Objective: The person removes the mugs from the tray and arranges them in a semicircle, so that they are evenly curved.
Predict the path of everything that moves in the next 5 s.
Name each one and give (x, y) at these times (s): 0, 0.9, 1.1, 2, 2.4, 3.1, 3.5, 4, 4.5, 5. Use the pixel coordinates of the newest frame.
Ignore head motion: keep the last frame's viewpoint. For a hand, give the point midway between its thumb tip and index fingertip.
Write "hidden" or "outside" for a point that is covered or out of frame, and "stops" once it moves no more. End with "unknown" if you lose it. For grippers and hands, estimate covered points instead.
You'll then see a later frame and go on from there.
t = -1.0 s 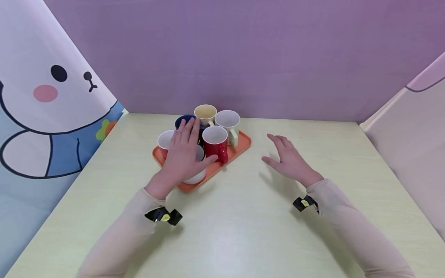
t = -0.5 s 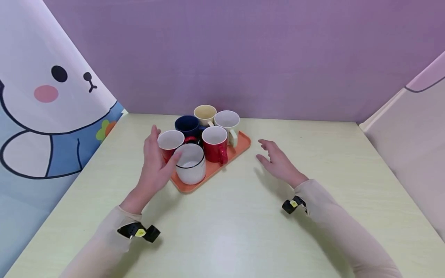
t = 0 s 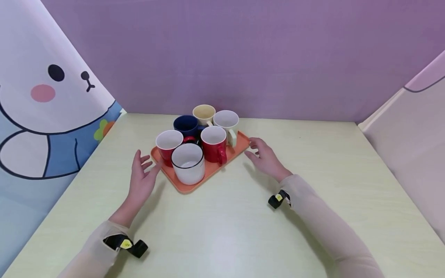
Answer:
pale green mug: (227, 124) (227, 124) (227, 123) (229, 125) (231, 127) (245, 125) (260, 129) (265, 141) (265, 152) (265, 162)
left hand: (146, 155) (156, 166) stops
right hand: (246, 146) (232, 137) (231, 139) (236, 137) (239, 136) (258, 134) (273, 139) (280, 152) (282, 165) (285, 177)

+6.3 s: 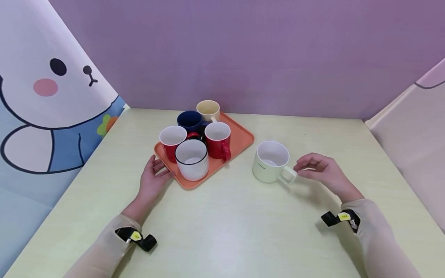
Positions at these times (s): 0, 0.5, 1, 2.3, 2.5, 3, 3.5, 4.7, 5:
red mug with white interior: (218, 141) (218, 141) (218, 141) (218, 141) (218, 141) (218, 140) (219, 140) (237, 124) (247, 119)
right hand: (297, 169) (294, 154) (274, 141) (225, 145) (224, 148) (221, 152) (226, 150) (246, 133) (257, 128)

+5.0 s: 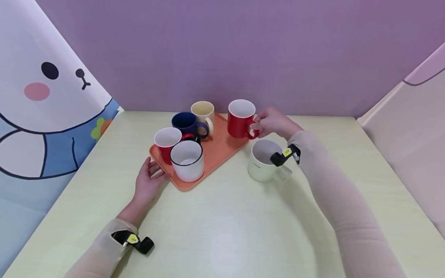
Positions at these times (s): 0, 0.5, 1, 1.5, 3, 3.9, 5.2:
red mug with white interior: (241, 119) (262, 118) (274, 123) (280, 130) (274, 137) stops
right hand: (251, 128) (271, 127) (282, 131) (288, 138) (285, 151) (284, 152) (286, 127)

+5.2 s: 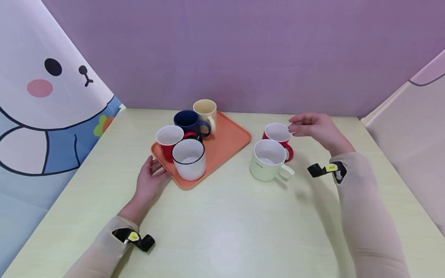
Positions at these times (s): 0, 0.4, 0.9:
right hand: (289, 126) (272, 120) (247, 120)

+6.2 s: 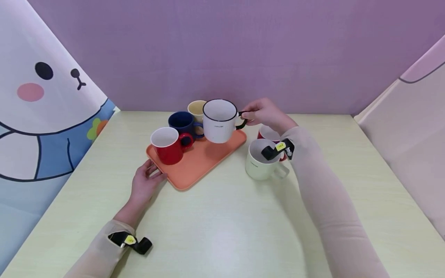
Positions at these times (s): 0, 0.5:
white mug with black rim and handle: (220, 121) (233, 109)
right hand: (240, 116) (254, 108)

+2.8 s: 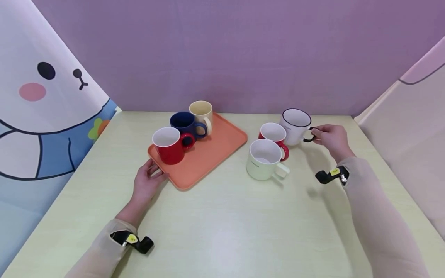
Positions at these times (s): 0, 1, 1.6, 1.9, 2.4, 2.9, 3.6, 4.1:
right hand: (312, 129) (311, 139) (311, 139) (311, 139) (314, 127) (287, 120) (250, 118) (225, 120)

